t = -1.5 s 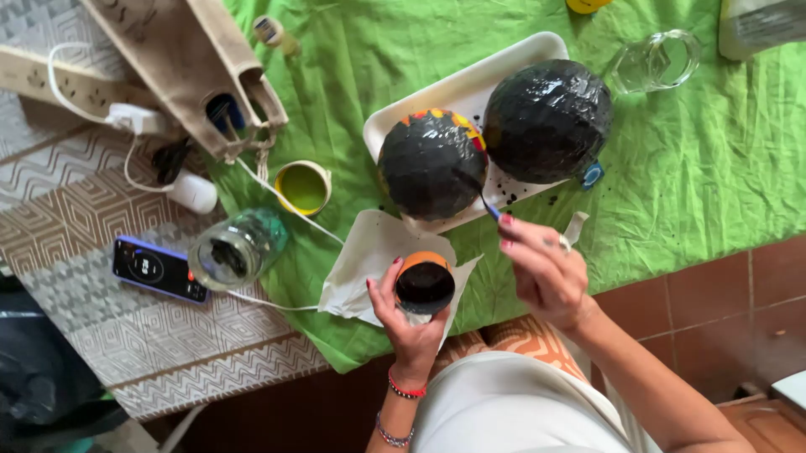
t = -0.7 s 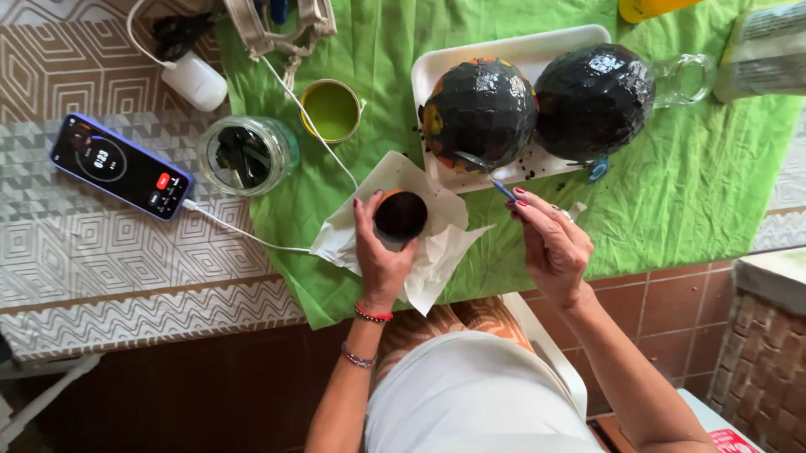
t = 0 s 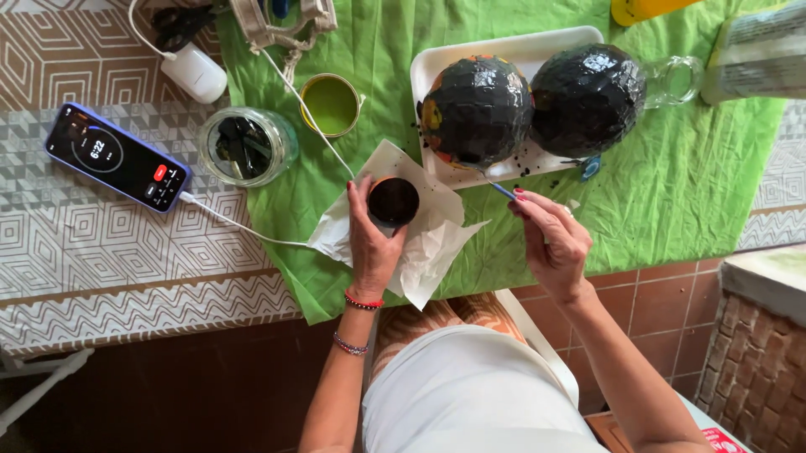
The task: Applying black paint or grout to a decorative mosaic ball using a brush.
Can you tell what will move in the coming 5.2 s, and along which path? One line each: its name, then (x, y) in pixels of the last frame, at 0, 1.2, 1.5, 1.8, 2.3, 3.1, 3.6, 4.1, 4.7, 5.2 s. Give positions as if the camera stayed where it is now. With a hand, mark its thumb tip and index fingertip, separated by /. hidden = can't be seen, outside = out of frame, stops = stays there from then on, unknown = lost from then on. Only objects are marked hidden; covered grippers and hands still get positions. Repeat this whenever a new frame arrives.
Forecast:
blue-handled spoon: (501, 190) (519, 173) (503, 183) (535, 175) (526, 156) (528, 161) stops
left hand: (408, 218)/(352, 184) (372, 226)/(351, 179) (376, 221)/(350, 175) (375, 222)/(349, 175) (374, 216)/(345, 170) (370, 212)/(338, 168) stops
right hand: (524, 208)/(515, 200) (543, 194)/(534, 186) (525, 197)/(516, 192) (558, 192)/(556, 185) (547, 170)/(546, 159) (549, 168)/(544, 163) (549, 168)/(541, 163) (549, 171)/(540, 166) stops

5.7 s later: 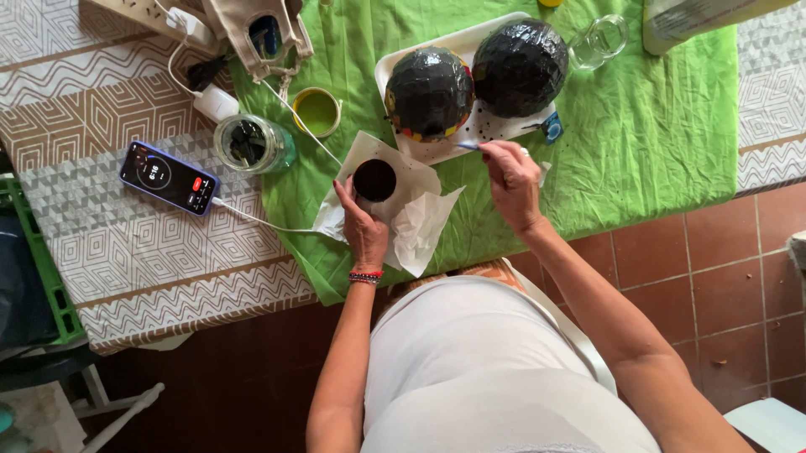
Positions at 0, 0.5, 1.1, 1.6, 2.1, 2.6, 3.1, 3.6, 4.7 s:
blue-handled spoon: (466, 146) (465, 147) (476, 144) (485, 140) (481, 143) (481, 141) (489, 141) (459, 128) (515, 138)
left hand: (368, 217)/(335, 180) (368, 217)/(335, 180) (367, 217)/(335, 180) (368, 218)/(335, 181) (371, 218)/(336, 181) (370, 219)/(335, 181) (375, 219)/(337, 179) (387, 213)/(347, 179) (374, 218)/(335, 175)
right hand: (490, 154)/(477, 146) (488, 151)/(475, 145) (499, 151)/(488, 144) (510, 147)/(498, 139) (504, 147)/(492, 141) (500, 150)/(496, 140) (508, 152)/(505, 140) (482, 148)/(465, 128) (529, 162)/(528, 142)

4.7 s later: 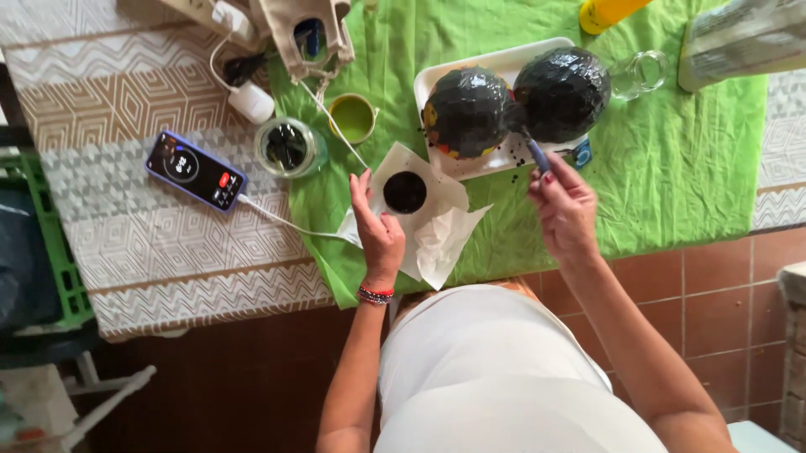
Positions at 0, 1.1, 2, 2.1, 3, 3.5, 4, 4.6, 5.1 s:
blue-handled spoon: (535, 151) (502, 186) (516, 196) (516, 197) (566, 148) (529, 183) (448, 224) (441, 213) (451, 203)
red and yellow mosaic ball partly coated in black: (469, 113) (474, 131) (482, 132) (483, 132) (494, 103) (496, 81) (514, 99) (476, 129) (472, 124)
left hand: (386, 221)/(352, 175) (405, 102)/(400, 111) (395, 126)/(401, 119) (398, 128)/(402, 118) (371, 131)/(447, 111) (372, 105)/(453, 91) (390, 85)/(487, 73) (372, 133)/(453, 121) (368, 132)/(450, 120)
right hand: (547, 177)/(548, 156) (455, 197)/(492, 187) (460, 188)/(499, 188) (462, 191)/(500, 189) (495, 184)/(534, 166) (520, 188)/(526, 196) (460, 236)/(455, 229) (442, 218)/(444, 212) (465, 199)/(456, 198)

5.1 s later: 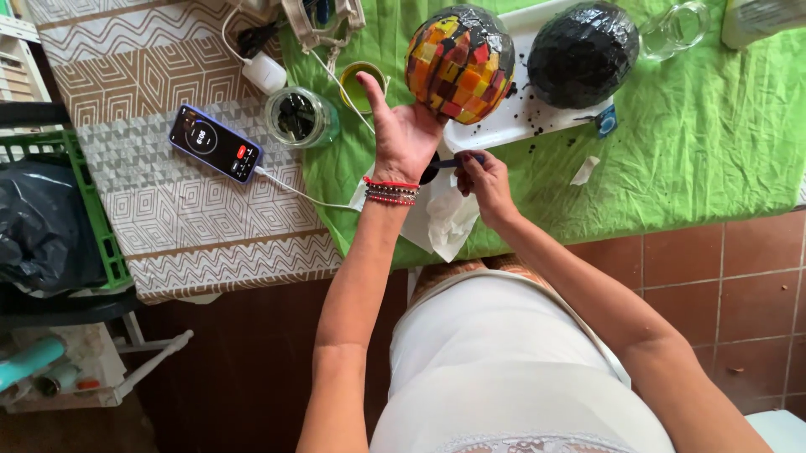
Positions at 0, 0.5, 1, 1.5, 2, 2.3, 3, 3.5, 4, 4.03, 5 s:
blue-handled spoon: (453, 162) (510, 148) (565, 39) (566, 54) (576, 52) (569, 62) (595, 61) (578, 92) (597, 59) (595, 59) (583, 80)
red and yellow mosaic ball partly coated in black: (460, 65) (449, 42) (493, 61) (494, 70) (503, 75) (508, 69) (517, 73) (512, 70) (512, 66) (511, 66) (504, 67)
left hand: (359, 81)/(445, 68) (351, 54)/(431, 36) (393, 70)/(468, 61) (396, 82)/(469, 72) (397, 90)/(478, 74) (403, 88)/(485, 70) (409, 87)/(490, 73) (410, 85)/(484, 72) (405, 87)/(482, 68) (405, 87)/(482, 67) (398, 94)/(473, 73)
right hand: (467, 158)/(459, 157) (547, 147)/(538, 140) (617, 33)/(602, 29) (609, 77)/(600, 62) (611, 88)/(606, 67) (596, 92)/(593, 73) (624, 97)/(619, 75) (603, 124)/(598, 103) (630, 94)/(626, 72) (629, 94)/(625, 71) (627, 107)/(620, 89)

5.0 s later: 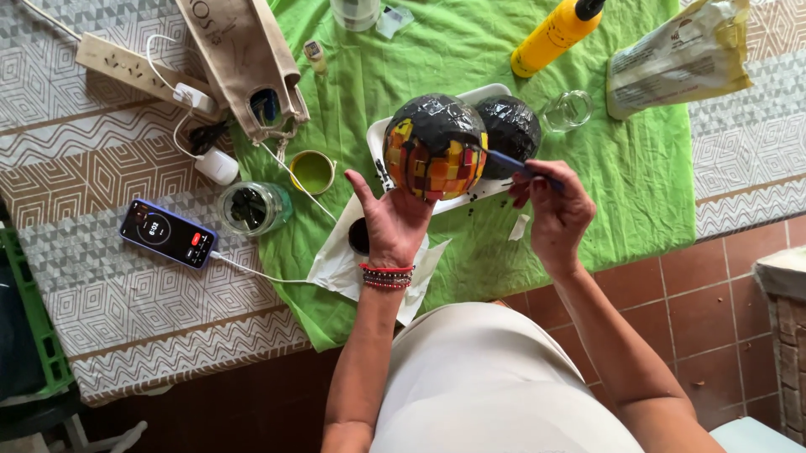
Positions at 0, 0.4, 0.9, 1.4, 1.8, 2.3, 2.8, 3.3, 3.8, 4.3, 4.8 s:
blue-handled spoon: (501, 160) (498, 160) (500, 175) (510, 135) (477, 152) (449, 180) (467, 165) (493, 143) (456, 160) (481, 156) (469, 183)
left hand: (345, 174)/(410, 152) (348, 174)/(411, 154) (349, 173)/(411, 154) (351, 176)/(415, 154) (352, 180)/(421, 155) stops
right hand: (538, 180)/(530, 165) (526, 184)/(522, 168) (538, 192)/(529, 179) (542, 160)/(537, 143) (498, 179)/(494, 159) (473, 213)/(462, 202) (483, 199)/(478, 185) (522, 172)/(511, 154) (478, 184)/(469, 170) (503, 181)/(494, 165) (489, 208)/(481, 201)

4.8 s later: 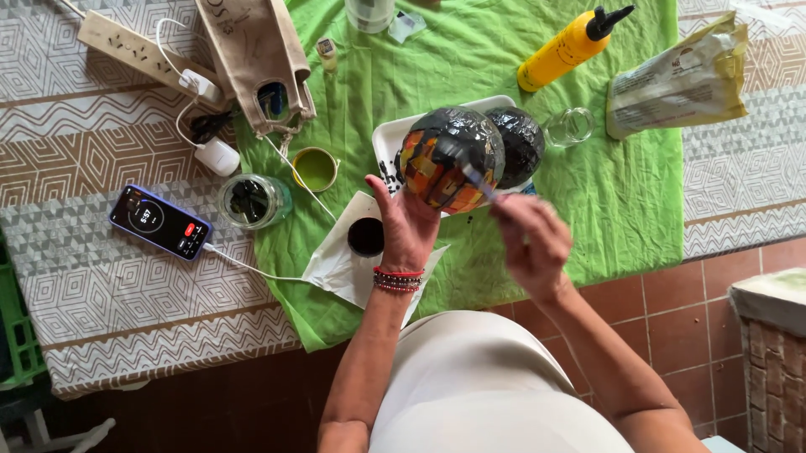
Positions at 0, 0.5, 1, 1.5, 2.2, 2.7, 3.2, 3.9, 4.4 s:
blue-handled spoon: (480, 184) (458, 180) (507, 164) (457, 179) (503, 157) (483, 191) (481, 187) (516, 153) (510, 172)
right hand: (498, 211)/(491, 203) (475, 212)/(465, 201) (522, 195)/(521, 178) (478, 209)/(474, 194) (519, 183)/(518, 167) (499, 221)/(499, 209) (500, 221)/(497, 210) (555, 172)/(547, 161) (551, 186)/(543, 175)

